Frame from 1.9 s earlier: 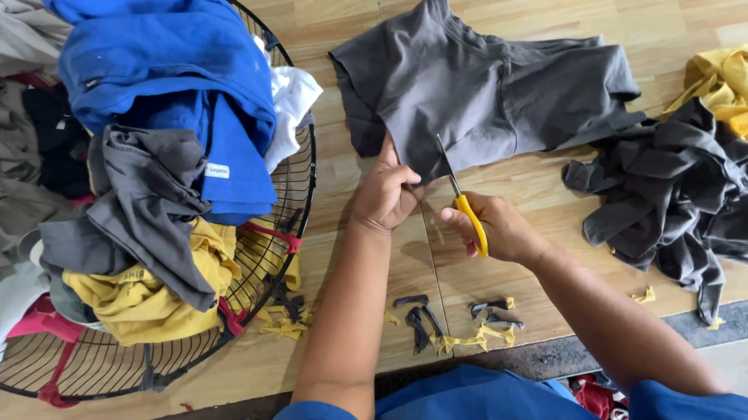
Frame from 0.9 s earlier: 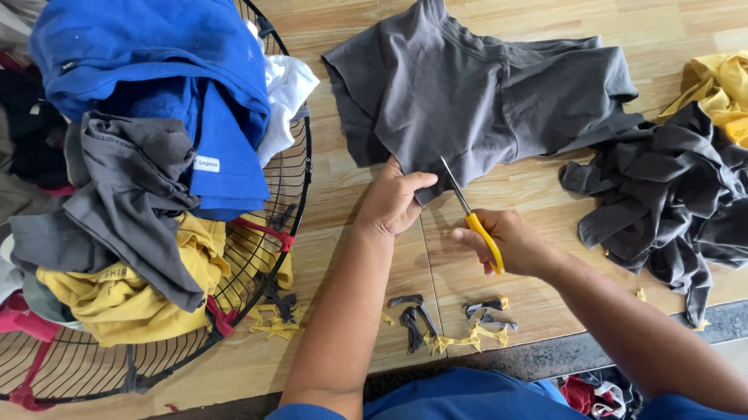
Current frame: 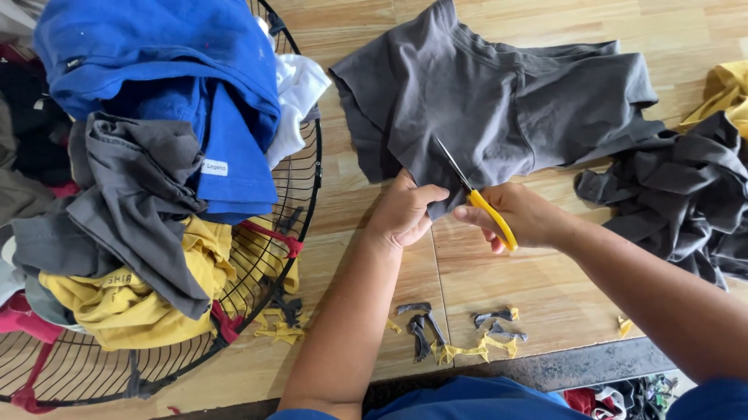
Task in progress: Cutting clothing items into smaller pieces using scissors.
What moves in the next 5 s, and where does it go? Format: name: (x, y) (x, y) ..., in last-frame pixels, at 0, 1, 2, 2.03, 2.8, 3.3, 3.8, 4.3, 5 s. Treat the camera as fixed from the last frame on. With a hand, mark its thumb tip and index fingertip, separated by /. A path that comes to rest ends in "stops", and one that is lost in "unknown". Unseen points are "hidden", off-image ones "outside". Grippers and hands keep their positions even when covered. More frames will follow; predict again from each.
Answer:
yellow-handled scissors: (477, 197) (473, 175) (484, 159) (484, 158) (501, 197) (483, 210) (471, 202) (470, 210) (467, 204)
gray garment: (489, 105) (490, 101) (486, 114) (487, 114) (506, 120) (512, 122) (511, 123) (514, 130) (517, 135)
left hand: (451, 191)/(446, 161) (465, 177)/(455, 156) (472, 193)/(454, 207) (472, 192)/(454, 208) (459, 142)/(440, 147) (435, 167)/(429, 142) (446, 187)/(439, 156) (452, 177)/(439, 150) (455, 190)/(437, 157)
right hand: (457, 214)/(488, 234) (457, 190)/(472, 200) (467, 179)/(491, 194) (467, 180)/(490, 194) (493, 222)/(501, 225) (470, 237)/(475, 233) (453, 226)/(462, 222) (453, 239)/(465, 235) (450, 228)/(459, 226)

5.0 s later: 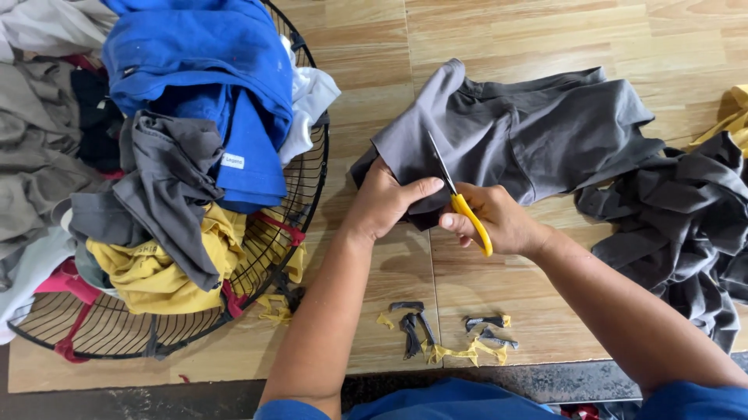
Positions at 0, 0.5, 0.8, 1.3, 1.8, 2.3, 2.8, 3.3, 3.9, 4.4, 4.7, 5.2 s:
gray garment: (503, 139) (502, 137) (504, 140) (503, 140) (504, 138) (505, 139) (503, 142) (501, 143) (497, 141) (484, 137) stops
left hand: (446, 186)/(432, 157) (440, 173)/(428, 152) (445, 182)/(428, 152) (443, 164)/(425, 143) (442, 170)/(423, 143) (448, 172)/(429, 149) (433, 173)/(425, 148) (436, 155)/(430, 138) (433, 160)/(425, 141) (445, 139)/(433, 127) (432, 161)/(424, 144) (440, 182)/(430, 149)

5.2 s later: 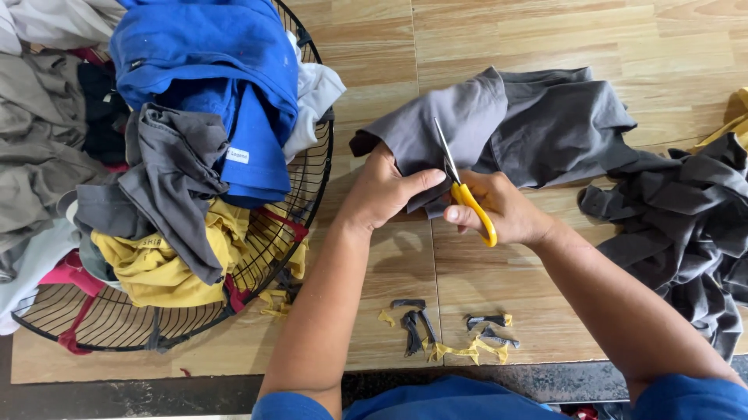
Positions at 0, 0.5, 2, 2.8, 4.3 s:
yellow-handled scissors: (459, 187) (462, 188) (462, 196) (459, 206) (458, 208)
gray garment: (493, 133) (493, 133) (490, 137) (477, 140) (482, 151)
left hand: (446, 178)/(437, 145) (443, 184)/(434, 147) (446, 175)/(430, 146) (427, 173)/(426, 148) (430, 180)/(435, 163)
right hand: (444, 216)/(455, 212) (447, 219)/(460, 213) (447, 219)/(460, 216) (447, 237)/(463, 230) (444, 235)/(457, 228)

